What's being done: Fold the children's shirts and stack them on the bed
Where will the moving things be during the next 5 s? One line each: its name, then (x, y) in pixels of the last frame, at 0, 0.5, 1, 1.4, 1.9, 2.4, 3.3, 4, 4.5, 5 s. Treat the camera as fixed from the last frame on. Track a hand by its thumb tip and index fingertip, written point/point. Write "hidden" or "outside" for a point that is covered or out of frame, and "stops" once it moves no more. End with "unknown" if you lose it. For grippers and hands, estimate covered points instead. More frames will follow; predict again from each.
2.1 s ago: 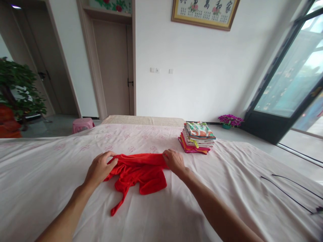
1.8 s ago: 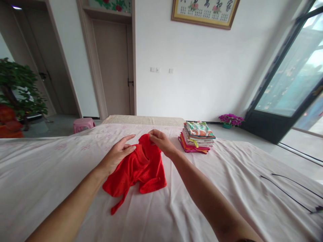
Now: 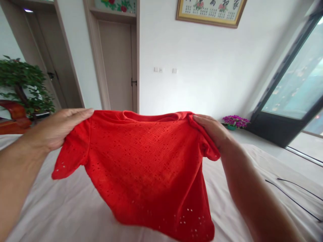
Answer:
red children's shirt: (147, 168) (139, 171) (140, 172) (139, 173) (140, 173) (140, 172) (141, 168) (140, 170) (139, 168) hidden
left hand: (95, 113)/(99, 118) (125, 141)/(126, 138) (131, 158)/(130, 157) (128, 146)/(126, 144) (133, 151)/(128, 145) (133, 152)/(128, 145) (127, 175)/(125, 163) (120, 193)/(124, 177) (104, 194)/(112, 194) (118, 154)/(122, 152)
right hand: (192, 118)/(189, 123) (168, 146)/(171, 146) (176, 144)/(172, 143) (154, 140)/(154, 138) (158, 138)/(157, 137) (172, 144)/(170, 143) (161, 166)/(162, 156) (169, 175)/(168, 165) (177, 183)/(172, 181) unknown

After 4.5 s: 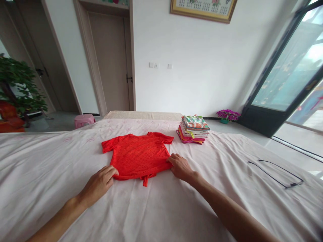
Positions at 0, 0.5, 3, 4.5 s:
red children's shirt: (139, 156) hidden (126, 171) (139, 156)
left hand: (110, 178)/(117, 178) (120, 143)/(123, 143) (111, 151)/(112, 147) unknown

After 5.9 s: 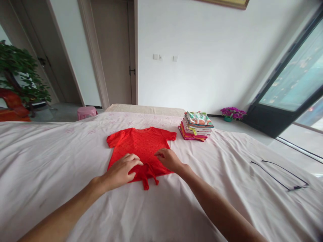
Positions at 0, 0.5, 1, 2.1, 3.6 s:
left hand: (132, 171)/(142, 164) (139, 163)/(137, 165) (134, 158)/(133, 161) (131, 155)/(129, 157) (143, 174)/(144, 171)
right hand: (160, 157)/(155, 157) (156, 168)/(152, 167) (150, 176)/(151, 171) (140, 176)/(138, 172) (161, 168)/(156, 169)

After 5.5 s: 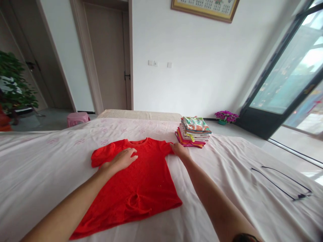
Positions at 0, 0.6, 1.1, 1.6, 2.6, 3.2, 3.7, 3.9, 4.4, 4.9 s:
left hand: (136, 156)/(137, 153) (142, 153)/(140, 145) (142, 153)/(140, 146) (139, 150)/(140, 146) (130, 146)/(130, 142) (133, 148)/(129, 141) (131, 145)/(130, 140) (116, 140)/(119, 136) (102, 144)/(100, 146) (96, 150)/(96, 146)
right hand: (171, 145)/(173, 148) (172, 144)/(172, 142) (167, 144)/(165, 138) (156, 140)/(157, 141) (143, 138)/(144, 139) (151, 135)/(150, 136) (142, 140)/(142, 142) stops

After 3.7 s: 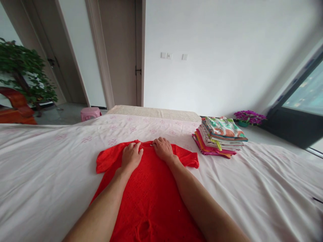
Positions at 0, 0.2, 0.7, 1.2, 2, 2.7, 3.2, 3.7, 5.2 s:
left hand: (141, 149)/(140, 143) (125, 143)/(127, 137) (109, 146)/(107, 148) (102, 152)/(102, 147) (142, 150)/(138, 142) (141, 150)/(134, 142) (148, 155)/(148, 145) (148, 154)/(146, 145) (105, 146)/(102, 147)
right hand: (155, 144)/(154, 145) (156, 144)/(155, 145) (155, 144)/(155, 145) (156, 144)/(155, 145) (157, 143)/(155, 144) (172, 148)/(174, 142) (164, 144)/(166, 138) (158, 145)/(161, 137) (150, 151)/(153, 143)

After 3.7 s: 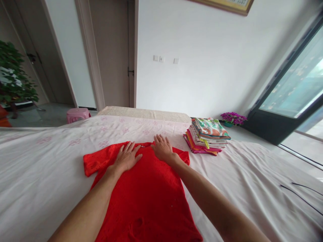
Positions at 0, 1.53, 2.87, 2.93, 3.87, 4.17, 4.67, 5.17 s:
red children's shirt: (143, 188) (134, 191) (133, 193) (134, 193) (150, 195) (147, 191) (151, 191) (150, 195)
left hand: (141, 155)/(139, 146) (96, 148)/(93, 149) (108, 158)/(105, 157) (106, 170)/(102, 164) (137, 198)/(139, 190) (127, 158)/(131, 156) (141, 155)/(137, 147) (137, 178)/(136, 165)
right hand: (151, 145)/(154, 137) (143, 152)/(146, 143) (122, 152)/(122, 151) (124, 150)/(124, 150) unknown

